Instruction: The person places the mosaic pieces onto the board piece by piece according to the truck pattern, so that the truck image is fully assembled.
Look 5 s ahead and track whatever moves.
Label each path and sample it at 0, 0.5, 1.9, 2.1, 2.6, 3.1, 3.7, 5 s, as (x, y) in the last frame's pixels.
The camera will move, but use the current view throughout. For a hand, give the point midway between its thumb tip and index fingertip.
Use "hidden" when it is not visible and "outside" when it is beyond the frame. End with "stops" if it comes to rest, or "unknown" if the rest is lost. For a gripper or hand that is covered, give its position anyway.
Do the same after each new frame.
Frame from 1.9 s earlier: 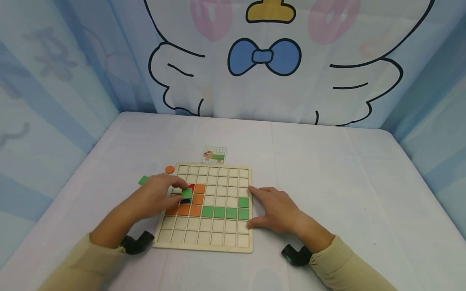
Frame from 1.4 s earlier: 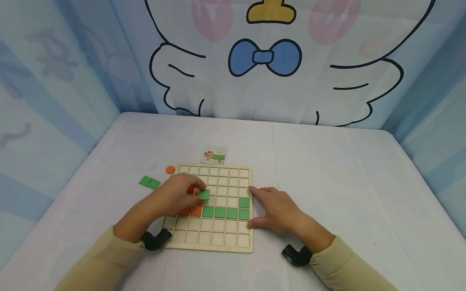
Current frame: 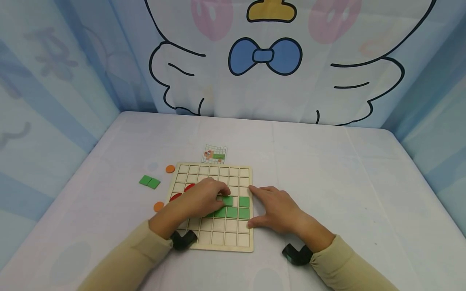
left hand: (229, 199) (232, 198) (234, 196) (232, 195) (215, 187) (190, 182) (169, 182) (160, 187)

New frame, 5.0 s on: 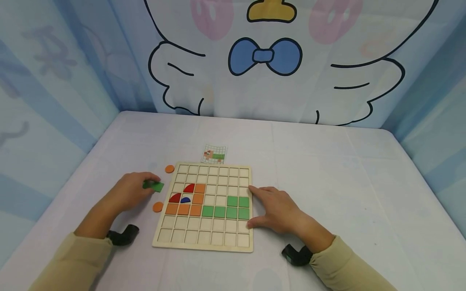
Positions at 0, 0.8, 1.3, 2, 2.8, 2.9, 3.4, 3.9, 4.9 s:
green square tile: (157, 187) (163, 188) (164, 187) (189, 191) (212, 199) (214, 200) (217, 201) stops
left hand: (160, 187) (166, 190) (168, 188) (192, 191) (216, 198) (217, 199) (220, 199) (223, 198) (213, 193)

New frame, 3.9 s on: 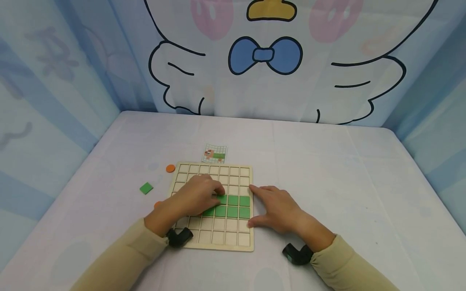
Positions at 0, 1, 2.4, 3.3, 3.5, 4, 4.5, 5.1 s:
green square tile: (146, 188) (146, 188) (146, 188) (149, 189) (150, 189) (150, 188) (152, 188) (167, 190)
left hand: (224, 197) (213, 192) (151, 185) (151, 191) (153, 191) (151, 190) (153, 190) (170, 192)

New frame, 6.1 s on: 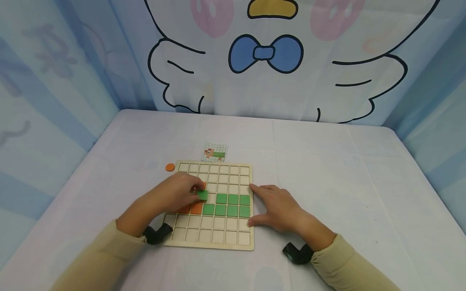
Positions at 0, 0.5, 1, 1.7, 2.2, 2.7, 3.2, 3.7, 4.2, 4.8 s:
orange round piece: (170, 167) (170, 167) (170, 167) (170, 167) (170, 167) (170, 167) (170, 168) (168, 173) (167, 178) (166, 181)
left hand: (206, 194) (210, 195) (212, 196) (209, 188) (188, 176) (175, 169) (174, 169) (173, 172) (172, 178) (171, 180)

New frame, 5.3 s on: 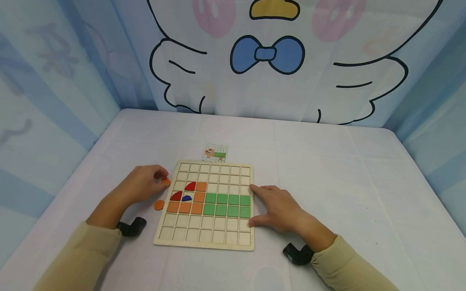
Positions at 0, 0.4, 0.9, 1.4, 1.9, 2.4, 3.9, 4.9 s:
orange round piece: (166, 183) (164, 181) (170, 189) (175, 206) (179, 215) (181, 220) stops
left hand: (171, 180) (169, 180) (176, 189) (183, 205) (185, 215) (187, 220) (179, 206) (163, 203)

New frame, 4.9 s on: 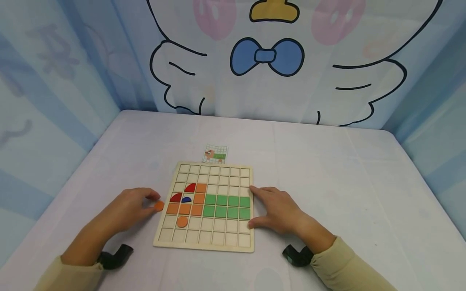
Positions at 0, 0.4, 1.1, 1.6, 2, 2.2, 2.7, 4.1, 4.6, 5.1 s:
orange round piece: (159, 206) (159, 206) (159, 205) (159, 201) (169, 203) (174, 207) (196, 215) (210, 221) (219, 224) (224, 225)
left hand: (163, 205) (164, 206) (164, 206) (164, 202) (175, 204) (182, 207) (200, 216) (212, 222) (221, 223) (229, 224)

